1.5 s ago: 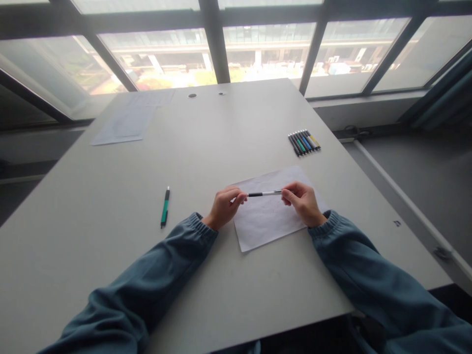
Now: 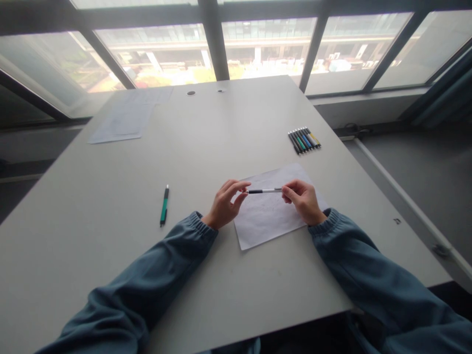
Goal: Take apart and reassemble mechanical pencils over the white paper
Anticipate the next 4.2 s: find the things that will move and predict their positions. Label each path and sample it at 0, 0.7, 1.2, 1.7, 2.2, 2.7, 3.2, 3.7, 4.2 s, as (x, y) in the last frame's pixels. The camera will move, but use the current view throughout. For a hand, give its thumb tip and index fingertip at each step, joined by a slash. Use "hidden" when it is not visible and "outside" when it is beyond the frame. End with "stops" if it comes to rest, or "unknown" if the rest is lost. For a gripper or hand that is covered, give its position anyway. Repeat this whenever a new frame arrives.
white mechanical pencil with black grip: (266, 191) (268, 190) (271, 187) (284, 178) (287, 172) (274, 182) (274, 190) stops
thin dark lead tube: hidden hidden (250, 188) (251, 181) (252, 180) (263, 197) stops
left hand: (247, 194)/(251, 186) (249, 193)/(252, 189) (246, 191)/(249, 190) (238, 185)/(240, 185) (240, 186)/(242, 186) (251, 198)/(253, 196) stops
right hand: (283, 188)/(284, 191) (284, 186)/(285, 190) (287, 183)/(289, 187) (301, 174)/(301, 179) (303, 172)/(303, 173) (286, 184)/(286, 182) (286, 189)/(284, 189) (281, 191)/(279, 192) (275, 200)/(275, 203)

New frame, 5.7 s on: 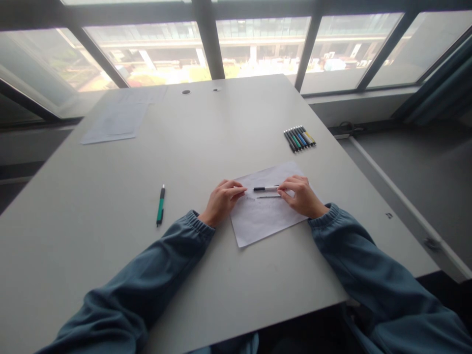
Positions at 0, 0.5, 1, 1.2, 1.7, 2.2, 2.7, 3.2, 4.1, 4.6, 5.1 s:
left hand: (245, 193)/(249, 190) (244, 190)/(248, 186) (235, 182)/(241, 179) (237, 183)/(242, 181) (247, 194)/(248, 192) (248, 198)/(250, 197) (248, 196)/(248, 197) (249, 197)/(249, 197) (250, 200)/(252, 201) (238, 187)/(245, 183) (243, 192)/(246, 192)
right hand: (279, 191)/(279, 194) (281, 189)/(278, 193) (296, 179)/(290, 178) (296, 180)/(289, 178) (288, 184)/(286, 187) (280, 196)/(277, 198) (278, 195)/(278, 198) (277, 196)/(277, 199) (271, 202)/(268, 204) (272, 199)/(270, 203) (274, 196)/(272, 198)

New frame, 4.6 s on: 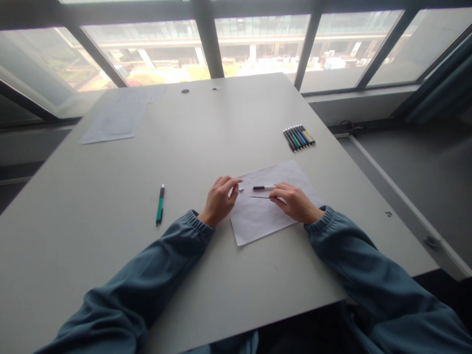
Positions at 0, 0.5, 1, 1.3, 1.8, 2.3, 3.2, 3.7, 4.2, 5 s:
white mechanical pencil with black grip: (270, 187) (270, 187) (270, 187) (270, 187) (270, 187) (270, 187) (270, 187) (270, 188) (273, 187) (285, 179)
thin dark lead tube: (263, 198) (266, 193) (266, 193) (266, 192) (265, 194) (261, 196) (259, 201) (261, 201) (260, 195) (252, 185)
left hand: (238, 186)/(244, 182) (243, 191)/(246, 191) (246, 191)/(244, 190) (246, 192)/(246, 190) (247, 194)/(249, 193) (251, 198)/(250, 197) (252, 202)/(254, 203) (252, 202)/(253, 203) (250, 197)/(250, 199) (243, 188)/(244, 190)
right hand: (272, 198)/(270, 202) (274, 195)/(272, 197) (273, 195)/(272, 197) (274, 194)/(271, 197) (273, 195)/(270, 197) (271, 197)/(268, 201) (266, 200)/(263, 207) (275, 188)/(270, 184) (276, 188)/(274, 189) (288, 178)/(285, 180)

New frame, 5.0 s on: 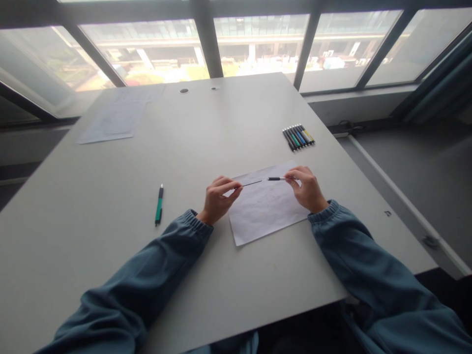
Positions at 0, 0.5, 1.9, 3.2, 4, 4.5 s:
white mechanical pencil with black grip: (284, 178) (271, 187) (266, 189) (264, 192) stops
left hand: (242, 187)/(242, 189) (246, 192)/(247, 195) (250, 195)/(247, 191) (250, 197)/(247, 193) (249, 197)/(248, 192) (240, 187)/(239, 200)
right hand: (287, 178)/(284, 179) (277, 187)/(275, 190) (272, 190)/(270, 193) (268, 193)/(268, 196) stops

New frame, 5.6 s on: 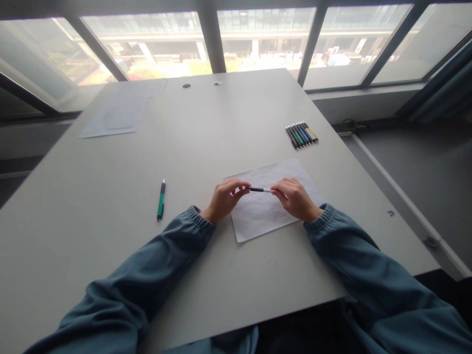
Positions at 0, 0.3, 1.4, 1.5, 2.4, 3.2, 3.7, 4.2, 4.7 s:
white mechanical pencil with black grip: (267, 191) (267, 190) (268, 189) (268, 189) (268, 189) (268, 190) (267, 193) (268, 187) (294, 176)
small metal pencil tip cone: (248, 188) (248, 188) (248, 188) (248, 188) hidden hidden hidden hidden (277, 184)
left hand: (251, 192)/(251, 188) (248, 188)/(249, 176) (250, 191)/(251, 186) (251, 192)/(253, 183) (251, 190)/(248, 192) (251, 189)/(249, 192) (253, 195)/(251, 197) (250, 192)/(248, 201) (243, 183)/(249, 191)
right hand: (272, 191)/(271, 194) (272, 191)/(271, 194) (272, 190)/(271, 193) (272, 190)/(271, 192) (272, 191)/(271, 193) (271, 191)/(271, 193) (272, 192)/(271, 196) (281, 181)/(276, 181) (308, 162)/(303, 169)

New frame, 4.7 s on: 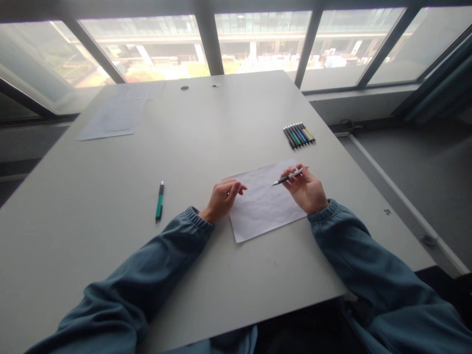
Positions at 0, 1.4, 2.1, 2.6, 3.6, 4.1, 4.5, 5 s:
white mechanical pencil with black grip: (291, 176) (303, 177) (283, 196) (274, 201) (293, 184) (272, 194) (265, 184) (261, 181)
small metal pencil tip cone: (275, 184) (287, 176) (258, 197) (255, 206) (268, 179) hidden hidden hidden
left hand: (241, 184)/(247, 191) (243, 190)/(249, 187) (250, 197)/(252, 188) (251, 198)/(252, 189) (242, 186)/(247, 180) (251, 195)/(250, 193) (248, 188)/(246, 187) (245, 185)/(243, 184)
right hand: (305, 162)/(300, 169) (309, 166)/(298, 164) (262, 196)/(264, 197) (257, 203)/(262, 206) (278, 181)/(278, 181) (267, 195)/(261, 191) (288, 173)/(271, 180) (287, 171)/(279, 177)

